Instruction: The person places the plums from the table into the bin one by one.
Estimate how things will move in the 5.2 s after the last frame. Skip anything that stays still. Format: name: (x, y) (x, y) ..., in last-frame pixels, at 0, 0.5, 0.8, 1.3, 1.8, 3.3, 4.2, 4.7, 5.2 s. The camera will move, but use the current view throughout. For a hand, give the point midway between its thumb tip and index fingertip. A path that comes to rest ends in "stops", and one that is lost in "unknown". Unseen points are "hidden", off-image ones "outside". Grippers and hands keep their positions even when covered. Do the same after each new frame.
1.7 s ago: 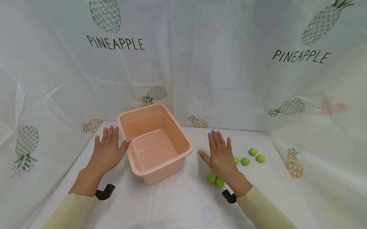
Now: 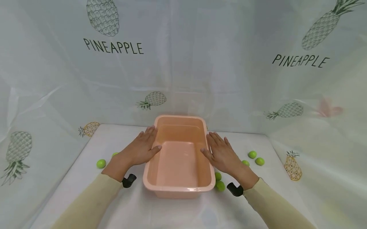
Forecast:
green plum: (220, 186) (220, 186) (220, 186) (220, 186) (220, 186) (202, 127) (181, 139) (180, 139) (179, 142)

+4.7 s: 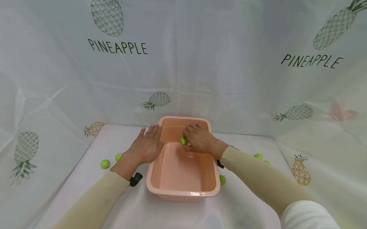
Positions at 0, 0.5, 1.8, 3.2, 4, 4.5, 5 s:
green plum: (184, 141) (183, 144) (181, 157) stops
green plum: (222, 180) (222, 180) (222, 180) (227, 171) (227, 140) (205, 129) (188, 133)
right hand: (186, 142) (186, 142) (224, 144) (230, 173) (232, 141) (207, 129) (190, 133)

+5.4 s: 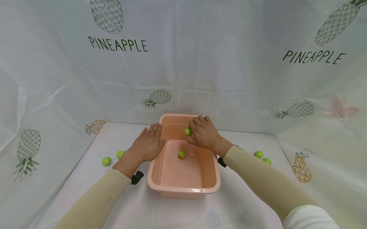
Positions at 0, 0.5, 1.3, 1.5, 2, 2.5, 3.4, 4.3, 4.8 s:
green plum: (189, 131) (189, 131) (196, 147) stops
green plum: hidden hidden hidden hidden hidden hidden (222, 178) (214, 137) (186, 145)
right hand: (192, 133) (192, 132) (199, 129) (207, 129) (230, 143) (221, 175) (220, 179) (217, 140) (188, 147)

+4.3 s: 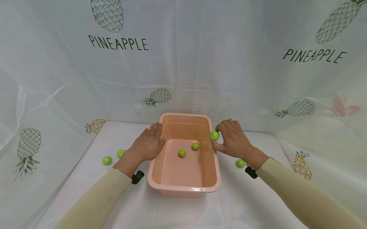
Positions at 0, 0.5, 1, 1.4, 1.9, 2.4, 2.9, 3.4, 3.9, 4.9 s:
green plum: (214, 135) (187, 144) (185, 147) (181, 159) stops
right hand: (217, 139) (188, 146) (187, 149) (186, 148) (187, 146) (208, 136) (243, 146) (269, 155) (272, 158) (273, 162)

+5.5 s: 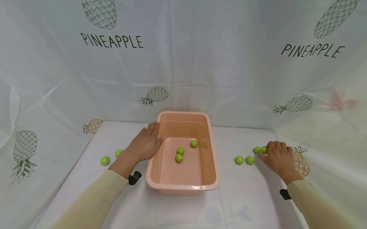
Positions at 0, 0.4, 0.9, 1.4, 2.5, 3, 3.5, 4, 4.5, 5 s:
green plum: (264, 149) (257, 144) (233, 129) (197, 130) (189, 141) (187, 156) stops
right hand: (270, 153) (261, 147) (236, 132) (201, 133) (193, 143) (193, 143) (201, 135) (238, 130) (257, 139) (264, 152)

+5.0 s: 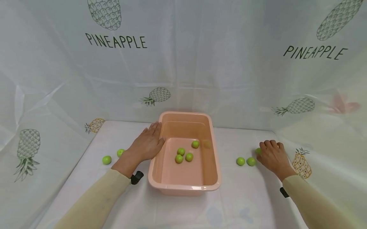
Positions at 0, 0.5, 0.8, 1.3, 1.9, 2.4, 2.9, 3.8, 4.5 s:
green plum: (259, 151) (259, 151) (259, 149) (254, 144) (235, 131) (213, 121) (192, 129) (188, 137) (187, 147)
right hand: (266, 153) (265, 155) (265, 153) (260, 148) (241, 134) (218, 124) (195, 131) (190, 138) (193, 132)

